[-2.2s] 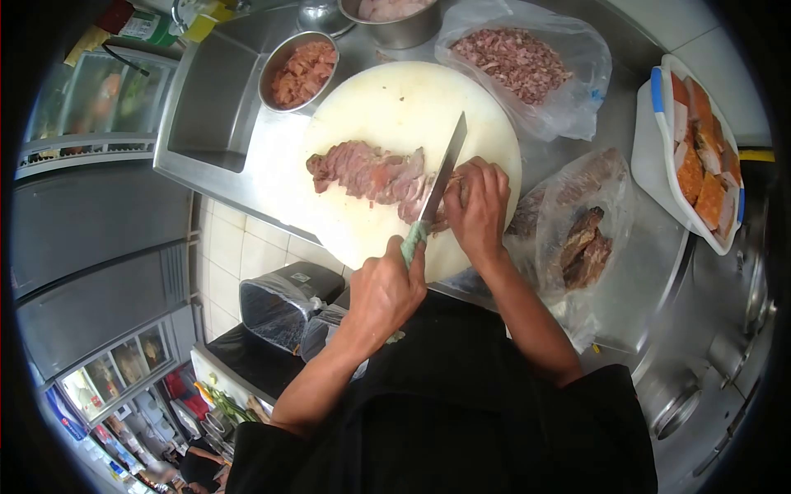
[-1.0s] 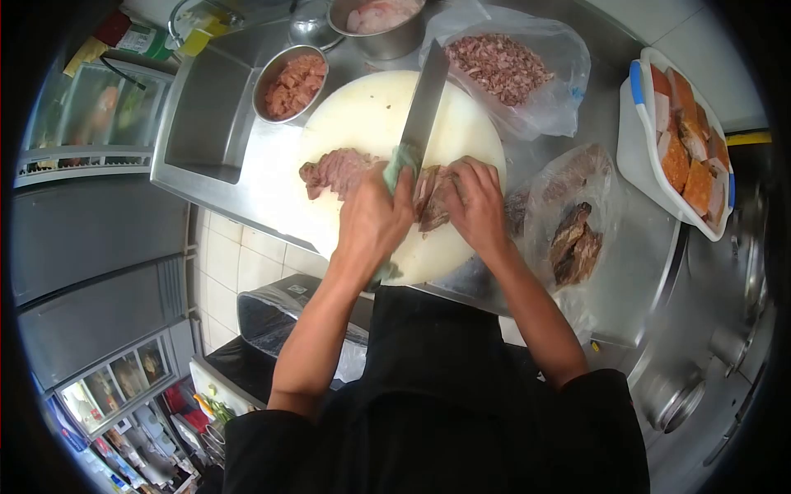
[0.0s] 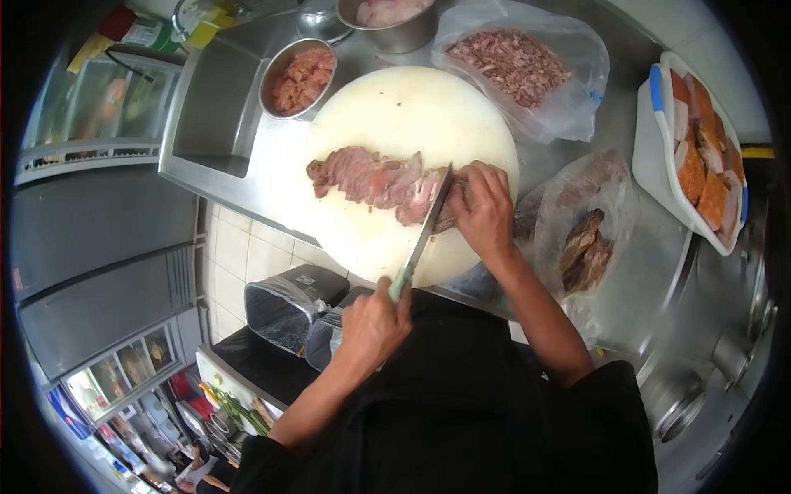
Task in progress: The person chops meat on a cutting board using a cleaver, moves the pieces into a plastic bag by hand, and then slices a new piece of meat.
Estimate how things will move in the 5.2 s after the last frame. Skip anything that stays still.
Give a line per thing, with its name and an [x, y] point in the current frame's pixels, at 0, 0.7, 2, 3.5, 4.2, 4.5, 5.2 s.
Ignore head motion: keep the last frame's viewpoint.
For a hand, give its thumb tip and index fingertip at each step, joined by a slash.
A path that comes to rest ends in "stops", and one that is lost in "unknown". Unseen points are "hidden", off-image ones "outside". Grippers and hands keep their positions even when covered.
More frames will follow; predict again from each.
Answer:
cleaver with green cloth-wrapped handle: [425, 228] [441, 142] [467, 131] [451, 187] [398, 142] [328, 209] [323, 251]
chunk of cured meat: [457, 200] [456, 201] [467, 201] [465, 201] [449, 198] [444, 195] [475, 201]
left hand: [409, 281]/[391, 280] [425, 197]/[411, 199] [454, 168]/[437, 177] [433, 238]/[415, 238] [383, 212]/[381, 213] [324, 262]/[330, 260] [322, 306]/[329, 303]
right hand: [460, 184]/[464, 170] [464, 182]/[465, 172] [464, 183]/[464, 177] [464, 185]/[466, 177] [462, 178]/[457, 161] [445, 194]/[429, 171] [397, 204]/[406, 151]

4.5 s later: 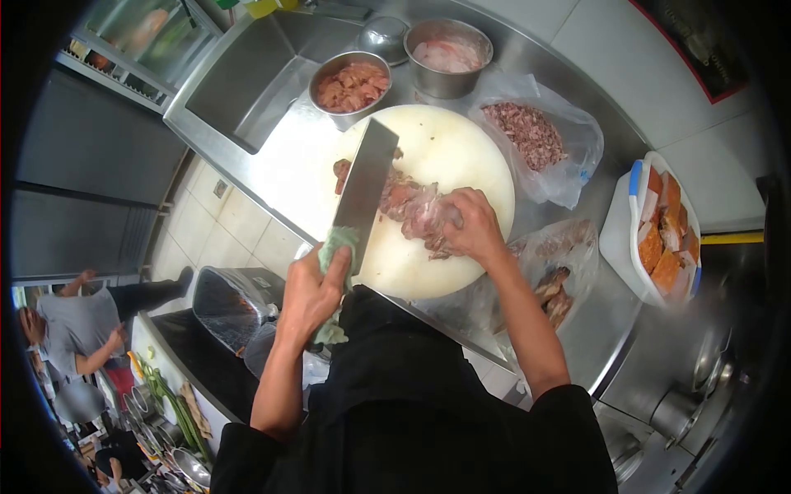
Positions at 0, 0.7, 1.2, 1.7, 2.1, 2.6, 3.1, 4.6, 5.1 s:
cleaver with green cloth-wrapped handle: [360, 200] [337, 239] [328, 237] [327, 240] [301, 252] [291, 273] [340, 273] [456, 234] [449, 236]
chunk of cured meat: [445, 226] [470, 237] [470, 237] [470, 237] [458, 229] [449, 234] [463, 238] [462, 244] [457, 245]
left hand: [344, 245]/[341, 249] [321, 290]/[321, 293] [308, 283]/[310, 286] [303, 282]/[311, 282] [280, 295]/[288, 294] [281, 319]/[285, 315] [321, 321]/[319, 322] [423, 272]/[405, 269] [419, 275]/[404, 268]
right hand: [451, 223]/[444, 199] [401, 222]/[425, 179] [404, 210]/[429, 180] [368, 202]/[371, 190] [454, 199]/[450, 194] [426, 188]/[428, 180] [487, 222]/[489, 205] [466, 235]/[476, 222] [465, 237]/[473, 224]

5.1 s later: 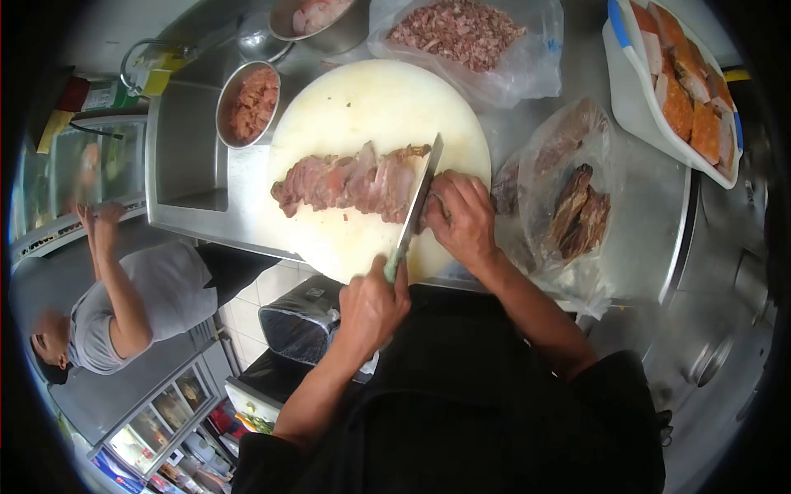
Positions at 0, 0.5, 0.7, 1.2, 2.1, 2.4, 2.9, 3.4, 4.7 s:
cleaver with green cloth-wrapped handle: [418, 203] [409, 127] [425, 163] [427, 179] [417, 128] [433, 177] [431, 188] [429, 110] [443, 106]
left hand: [402, 264]/[386, 262] [406, 182]/[392, 179] [408, 226]/[392, 220] [406, 242]/[393, 247] [404, 185]/[389, 177] [412, 243]/[397, 250] [410, 253]/[394, 255] [415, 164]/[401, 161] [431, 145]/[416, 150]

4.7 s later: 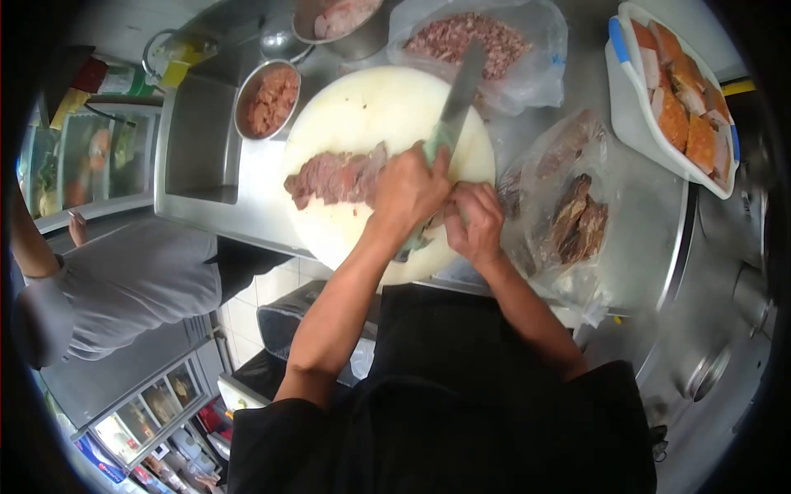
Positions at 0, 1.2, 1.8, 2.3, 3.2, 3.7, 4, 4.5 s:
cleaver with green cloth-wrapped handle: [454, 111] [444, 187] [449, 154] [452, 166] [339, 163] [301, 261] [291, 281] [292, 292]
chunk of cured meat: [452, 212] [454, 211] [454, 215] [455, 213] [433, 233] [429, 236] [430, 236] [447, 212]
left hand: [441, 147]/[427, 152] [432, 236]/[415, 239] [432, 211]/[417, 208] [434, 225]/[418, 226] [336, 217]/[341, 220] [311, 308]/[325, 314] [304, 323]/[320, 327] [307, 333]/[318, 328]
right hand: [452, 200]/[453, 190] [455, 200]/[454, 193] [458, 197]/[457, 192] [455, 198]/[455, 193] [452, 226]/[437, 214] [448, 242]/[428, 241] [435, 241]/[423, 242] [444, 207]/[434, 203]

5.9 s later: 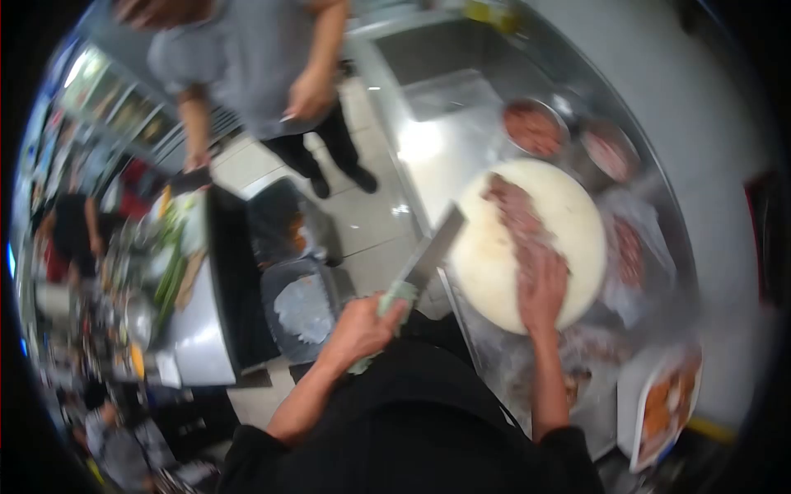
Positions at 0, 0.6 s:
cleaver with green cloth-wrapped handle: [424, 262] [442, 221]
left hand: [402, 300]/[395, 304] [428, 251]/[417, 257]
right hand: [522, 272]/[541, 247] [489, 198]/[503, 171]

